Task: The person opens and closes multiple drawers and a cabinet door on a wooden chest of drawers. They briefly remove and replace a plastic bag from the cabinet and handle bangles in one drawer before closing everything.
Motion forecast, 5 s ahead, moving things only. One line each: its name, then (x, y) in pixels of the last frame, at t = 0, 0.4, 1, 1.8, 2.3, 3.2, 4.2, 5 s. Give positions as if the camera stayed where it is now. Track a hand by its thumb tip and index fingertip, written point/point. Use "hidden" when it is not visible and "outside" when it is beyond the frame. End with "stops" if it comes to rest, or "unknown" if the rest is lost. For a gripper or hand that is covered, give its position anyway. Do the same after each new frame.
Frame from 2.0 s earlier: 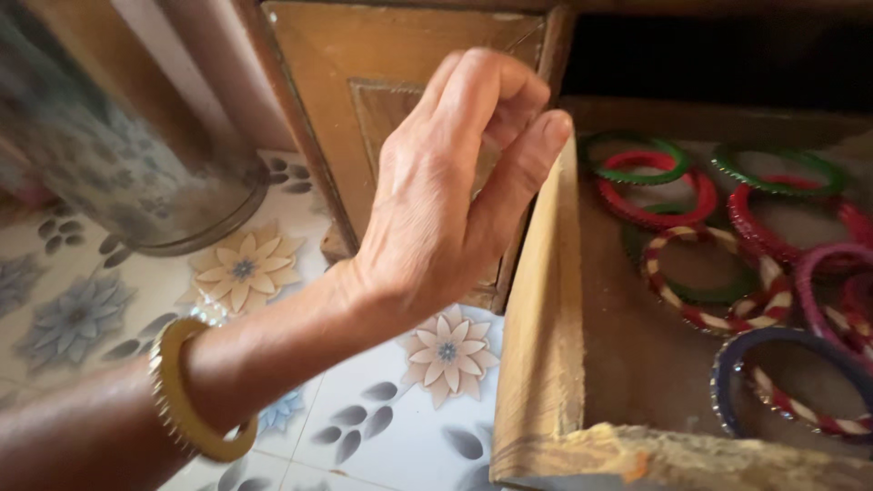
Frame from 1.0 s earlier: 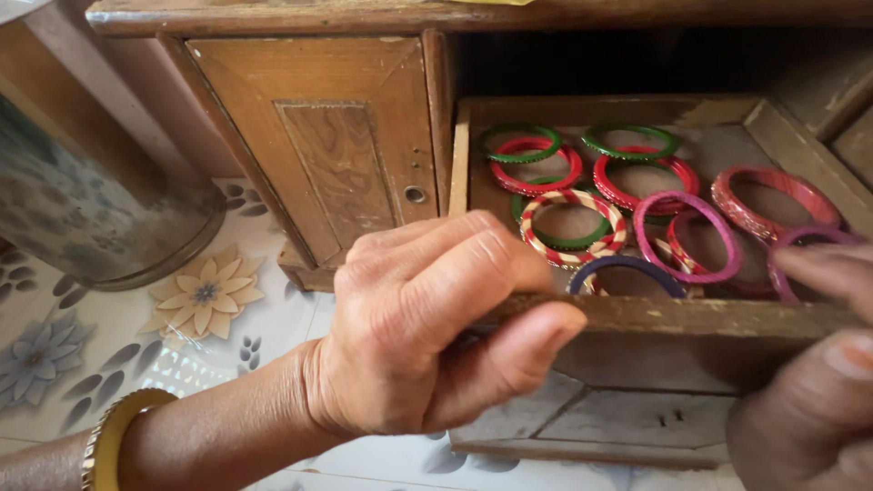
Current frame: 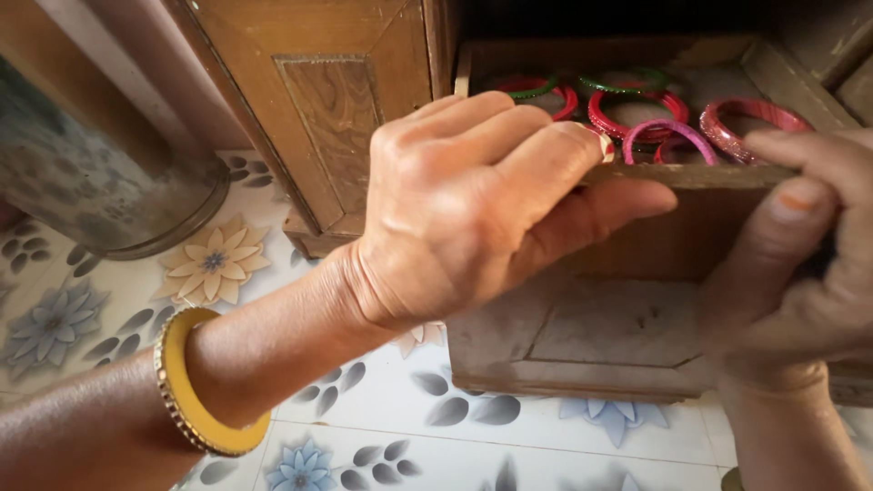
large wooden drawer with tall panelled front: (634, 225) (643, 222) (622, 211) (620, 191) (621, 193) (622, 160) (615, 152) (618, 147)
left hand: (636, 199)/(575, 160) (650, 189)/(574, 159) (615, 122)/(544, 117) (605, 42)/(532, 59) (617, 108)/(676, 29) (595, 91)/(648, 1) (584, 84)/outside (591, 78)/outside
right hand: (737, 203)/(710, 179) (770, 190)/(734, 164) (736, 116)/(702, 106) (697, 64)/(677, 39) (674, 89)/(697, 23) (614, 116)/outside (598, 103)/outside (595, 112)/(671, 0)

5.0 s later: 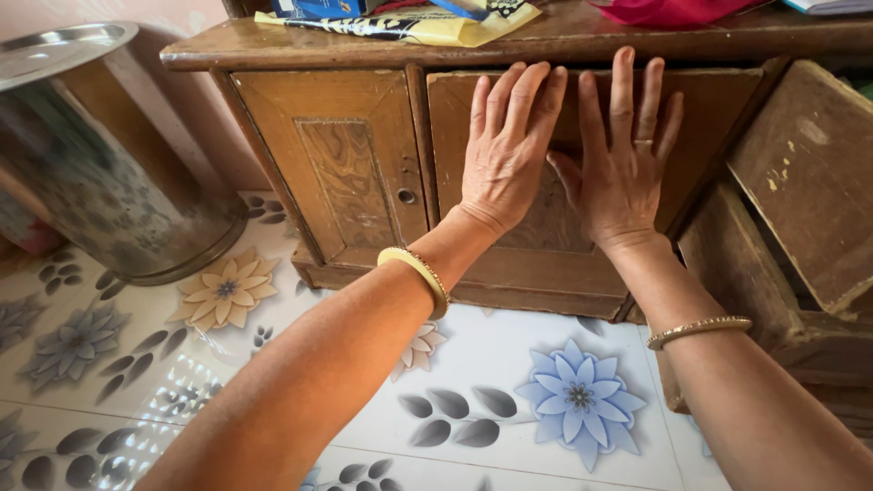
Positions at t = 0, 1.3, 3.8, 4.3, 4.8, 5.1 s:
large wooden drawer with tall panelled front: (559, 184) (560, 179) (662, 192) stops
small wooden drawer with green items: (812, 177) (812, 177) outside outside outside outside
left hand: (535, 132)/(558, 64) (539, 193)/(562, 140) outside outside outside outside
right hand: (547, 158)/(588, 79) (547, 201)/(577, 120) outside outside outside outside

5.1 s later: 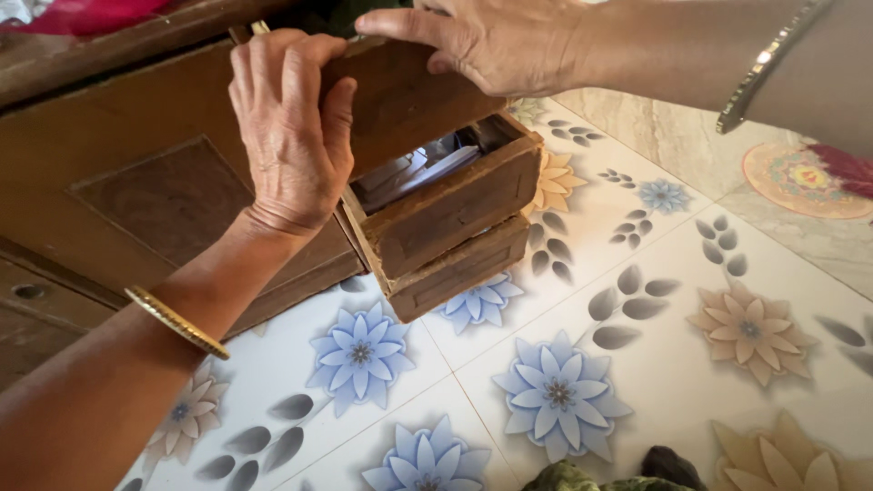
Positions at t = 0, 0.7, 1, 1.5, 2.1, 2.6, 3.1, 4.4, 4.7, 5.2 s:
left hand: (347, 87)/(336, 53) (342, 88)/(322, 49) (349, 122)/(338, 72) (385, 131)/(367, 84) (396, 156)/(362, 76) (306, 1)/(313, 62) (359, 15)/(314, 67) (336, 56)/(331, 54) (327, 46)/(326, 45) (316, 36)/(314, 36)
right hand: (455, 61)/(362, 29) (402, 59)/(301, 5) (410, 115)/(348, 38) (456, 89)/(383, 76) (440, 102)/(378, 69) (468, 91)/(372, 65) (462, 102)/(375, 58) (446, 139)/outside (434, 127)/outside (429, 113)/outside

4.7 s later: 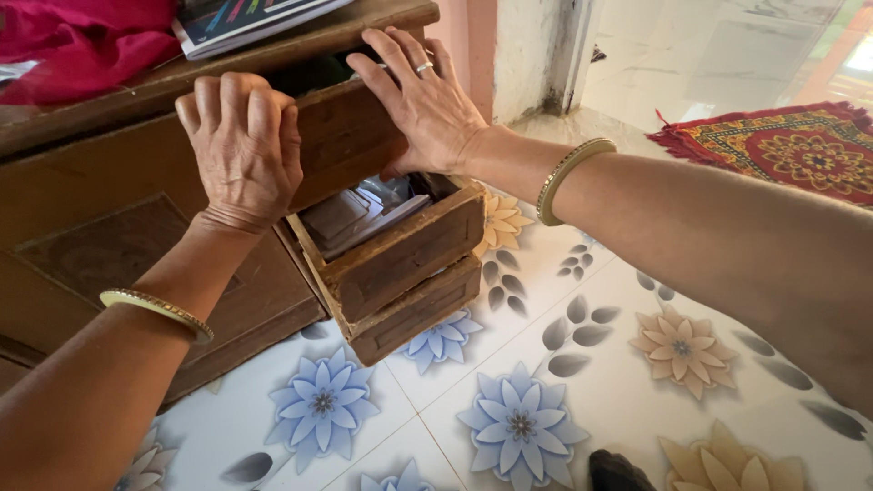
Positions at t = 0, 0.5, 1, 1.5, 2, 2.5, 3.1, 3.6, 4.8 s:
small wooden drawer with green items: (334, 134) (326, 125) (319, 119) (315, 117) (308, 112) (318, 96) (315, 96) (326, 91) (320, 102)
left hand: (282, 111)/(281, 110) (272, 101)/(270, 101) (269, 90)/(262, 93) (270, 102)/(259, 92) (267, 100)/(255, 92) (282, 93)/(274, 81) (294, 97)/(283, 70) (313, 89)/(306, 70) (359, 276)/(345, 247)
right hand: (384, 176)/(351, 53) (380, 164)/(346, 35) (370, 158)/(345, 35) (364, 149)/(340, 25) (357, 144)/(334, 20) (348, 140)/(328, 19) (364, 124)/(320, 23) (361, 90)/(314, 20) (433, 223)/(375, 145)

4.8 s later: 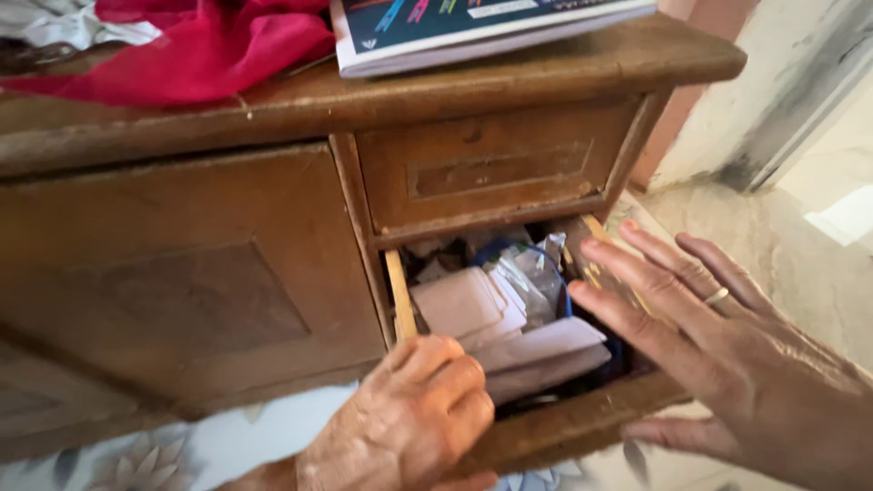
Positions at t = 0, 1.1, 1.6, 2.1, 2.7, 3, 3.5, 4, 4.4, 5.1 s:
small wooden drawer with papers: (518, 348) (494, 284) (473, 259) stops
small wooden drawer with pipe fittings: (518, 469) (518, 469) (518, 469) (518, 469) (497, 395) (490, 373) (483, 338) (484, 334) (484, 330) (491, 315)
left hand: (480, 474)/(469, 409) (438, 326)/(426, 295) (432, 278)/(421, 264) (478, 363)/(453, 333) outside/(444, 452) (455, 426)/(438, 397) (433, 335)/(422, 327) (421, 328)/(421, 321) (410, 336)/(425, 318) (452, 330)/(456, 314)
right hand: (624, 429)/(577, 284) (563, 295)/(573, 192) (537, 250)/(531, 173) (547, 309)/(543, 225) (593, 455)/(573, 414) (572, 396)/(559, 347) (546, 302)/(541, 291) (544, 302)/(540, 296) (547, 297)/(543, 293) (547, 306)/(537, 295)

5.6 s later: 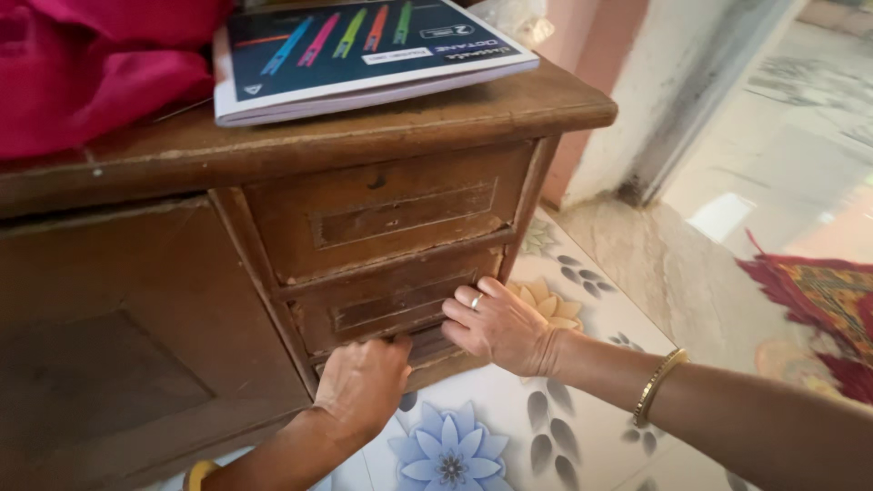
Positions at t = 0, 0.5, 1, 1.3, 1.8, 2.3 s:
small wooden drawer with pipe fittings: (416, 352) (402, 354) (406, 354) (440, 351) stops
left hand: (407, 368)/(397, 358) (344, 377)/(338, 393) (371, 370)/(371, 392) (415, 363)/(401, 352) (438, 290)/(460, 226) (545, 169)/(565, 50)
right hand: (469, 335)/(463, 331) (472, 341)/(462, 332) (483, 345)/(471, 337) (476, 342)/(450, 330) (480, 230)/(491, 169) (529, 129)/(595, 23)

